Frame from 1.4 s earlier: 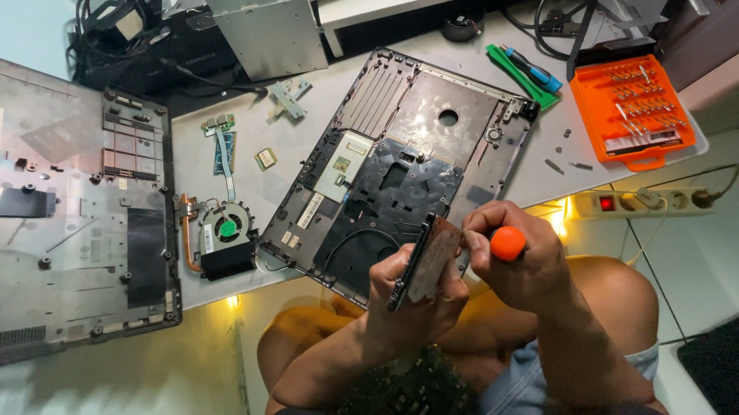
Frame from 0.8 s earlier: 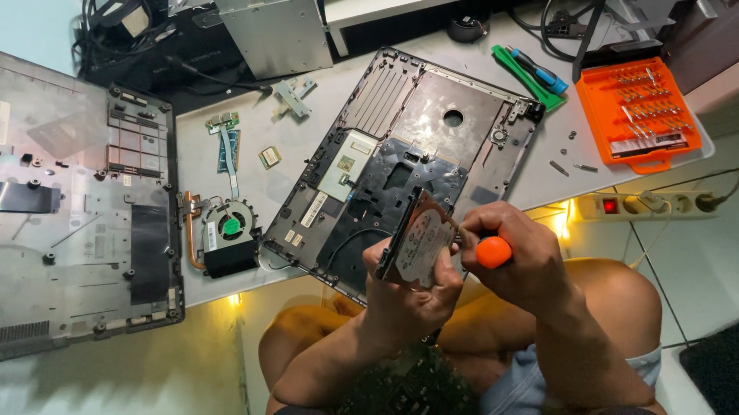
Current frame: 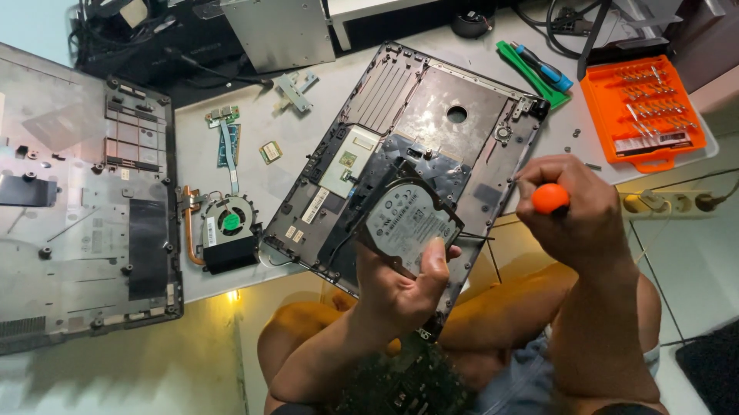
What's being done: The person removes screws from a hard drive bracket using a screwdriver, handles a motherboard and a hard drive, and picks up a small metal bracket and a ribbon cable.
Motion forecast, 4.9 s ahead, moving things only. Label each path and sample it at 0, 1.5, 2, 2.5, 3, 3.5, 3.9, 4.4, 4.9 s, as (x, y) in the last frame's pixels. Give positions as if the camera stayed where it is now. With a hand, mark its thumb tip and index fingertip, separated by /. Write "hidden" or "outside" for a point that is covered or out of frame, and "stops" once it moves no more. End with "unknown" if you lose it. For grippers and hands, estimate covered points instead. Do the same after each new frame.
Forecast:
2.5-inch hard drive: (409, 222) (449, 217) (445, 223) (448, 221) (442, 221) (443, 220) (439, 221) (432, 215) (429, 217)
orange-handled screwdriver: (550, 199) (540, 243) (539, 249) (538, 247) (535, 251) (535, 251) (534, 251) (529, 252) (524, 257)
left hand: (441, 249)/(407, 209) (426, 245)/(447, 240) (402, 227)/(454, 215) (405, 228)/(451, 222) (391, 220)/(443, 207) (392, 219)/(447, 207) (388, 218)/(445, 207) (381, 214)/(435, 197) (374, 212)/(431, 198)
right hand: (514, 199)/(528, 190) (492, 269)/(493, 219) (493, 273)/(491, 228) (493, 266)/(493, 227) (488, 273)/(512, 241) (490, 273)/(514, 240) (488, 275)/(511, 241) (477, 268)/(502, 229) (476, 276)/(499, 232)

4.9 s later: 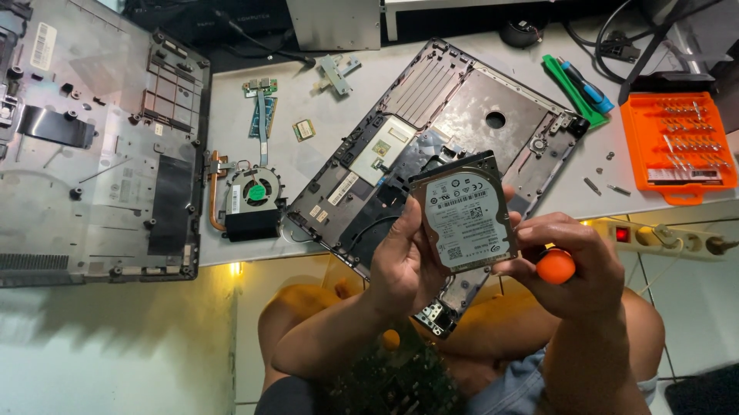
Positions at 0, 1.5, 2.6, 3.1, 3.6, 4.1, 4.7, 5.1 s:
2.5-inch hard drive: (464, 213) (459, 213) (470, 236) (468, 233) (457, 228) (410, 200) (300, 172) (275, 161)
orange-handled screwdriver: (554, 266) (601, 211) (580, 201) (617, 234) (577, 200) (585, 198) (684, 180) hidden
left hand: (410, 200)/(471, 195) (463, 244)/(465, 177) (492, 262)/(453, 177) (488, 256)/(450, 180) (482, 251)/(443, 175) (394, 236)/(415, 165) (243, 167)/(305, 117) (216, 165)/(273, 112)
right hand: (500, 279)/(532, 238) (560, 203)/(569, 196) (546, 187)/(553, 179) (556, 230)/(568, 223) (544, 191)/(552, 183) (551, 191)/(565, 181) (662, 202)/(678, 181) (468, 302)/(472, 298)

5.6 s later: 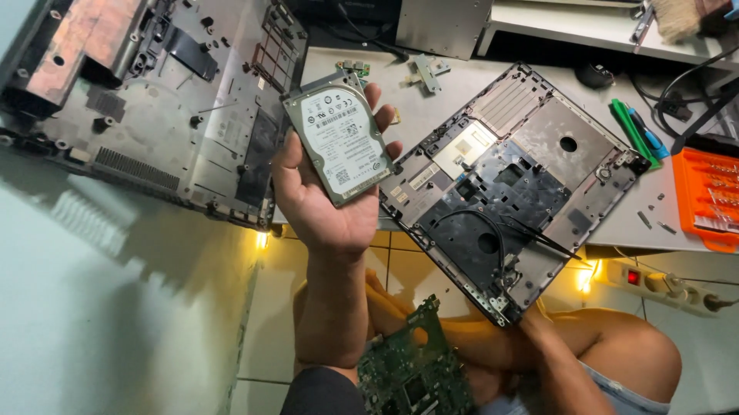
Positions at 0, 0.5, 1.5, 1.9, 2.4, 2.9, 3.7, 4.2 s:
2.5-inch hard drive: (338, 138) (348, 151) (335, 153) (349, 156) (373, 160) (406, 161) (465, 289) (462, 295)
narrow metal bracket: (427, 75) (427, 75) (427, 75) (427, 75) (434, 97) (484, 95) (499, 271) (486, 270)
wide flat metal bracket: (427, 75) (427, 75) (424, 115) (421, 111) (421, 111) (421, 111) (421, 111) hidden
left hand: (289, 139)/(339, 88) (297, 150)/(346, 97) (286, 155)/(333, 101) (300, 154)/(350, 104) (324, 152)/(387, 113) (392, 155)/(434, 140) (460, 289)/(453, 253) (459, 289)/(463, 264)
right hand: (465, 367)/(474, 370) (500, 170)/(500, 163) (455, 117)/(456, 113) (460, 92)/(451, 68) (464, 95)/(460, 87) (505, 117)/(504, 100) (500, 282)/(505, 257) (493, 282)/(496, 258)

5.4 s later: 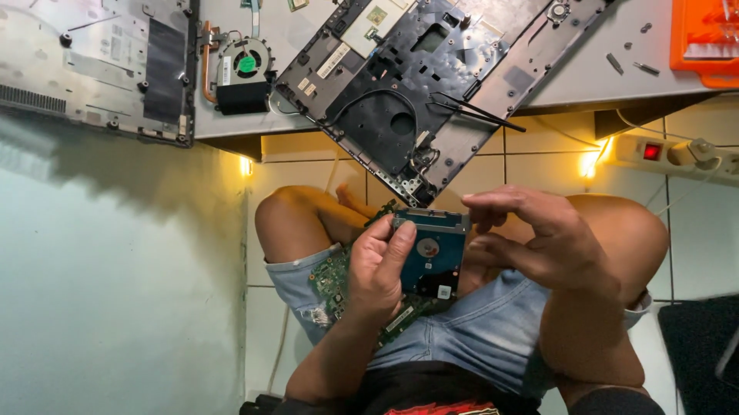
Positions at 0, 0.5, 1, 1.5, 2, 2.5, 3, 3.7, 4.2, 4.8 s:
2.5-inch hard drive: (430, 254) (431, 252) (434, 250) (422, 248) (415, 255) (413, 258) (412, 260) (408, 260) (408, 261) (392, 267)
narrow metal bracket: (432, 226) (432, 226) (436, 225) (426, 222) (419, 228) (419, 231) (417, 233) (414, 233) (414, 229) (420, 221)
left hand: (411, 225)/(424, 221) (411, 226)/(421, 224) (419, 227)/(431, 227) (410, 225)/(424, 227) (402, 227)/(417, 234) (401, 229)/(415, 235) (399, 231)/(416, 235) (396, 231)/(412, 237) (380, 231)/(408, 234) (362, 233)/(383, 243)
right hand: (474, 249)/(465, 201) (475, 241)/(464, 207) (471, 227)/(468, 209) (460, 224)/(458, 206) (459, 230)/(450, 214) (460, 231)/(448, 215) (452, 248)/(441, 216) (445, 248)/(434, 217) (450, 237)/(437, 212) (456, 232)/(447, 204)

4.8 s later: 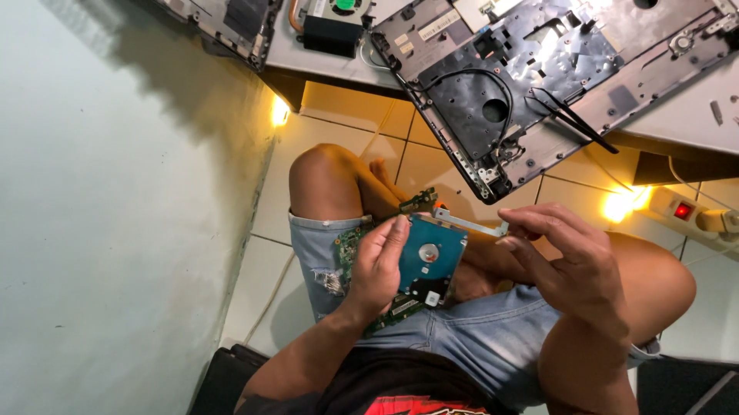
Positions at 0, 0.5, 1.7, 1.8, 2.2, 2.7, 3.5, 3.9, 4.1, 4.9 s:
2.5-inch hard drive: (428, 261) (456, 42) (553, 40) stops
narrow metal bracket: (471, 224) (530, 214) (585, 220) (608, 229) (694, 248) (700, 249) (566, 263) (557, 263) (560, 266) (576, 297)
left hand: (403, 219)/(418, 235) outside/(452, 3) (612, 61)/(596, 51) (671, 104)/(666, 77) (650, 123)/(680, 88) (611, 188)/(666, 120) (570, 277)/(573, 261) (561, 278)/(564, 262) (561, 280)/(568, 265) (571, 298)/(581, 304)
right hand: (504, 244)/(504, 214) (559, 241)/(570, 210) (612, 251)/(629, 220) (641, 258)/(658, 229) (726, 285)/outside (727, 286)/outside (681, 238)/(692, 215) (700, 110)/(706, 112) (704, 110)/(707, 119) (611, 266)/(606, 260)

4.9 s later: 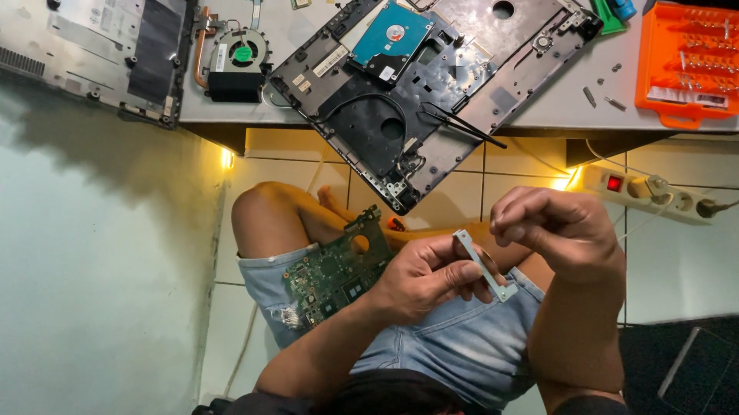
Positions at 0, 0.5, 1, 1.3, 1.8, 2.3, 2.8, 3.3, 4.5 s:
narrow metal bracket: (484, 266) (492, 280) (486, 277) (489, 283) (489, 288) (488, 281) (456, 230) (450, 157) outside
left hand: (478, 268)/(491, 272) (490, 282)/(502, 287) (485, 279)/(495, 287) (487, 285)/(498, 291) (491, 294)/(493, 301) (483, 283)/(496, 288) (450, 236)/(463, 229) (423, 221)/(433, 190) (295, 232)/(309, 229)
right hand: (510, 232)/(505, 227) (502, 242)/(493, 234) (508, 238)/(504, 235) (499, 251)/(487, 252) (494, 265)/(485, 260) (504, 255)/(489, 243) (481, 281)/(495, 225) (481, 189)/(494, 159) outside

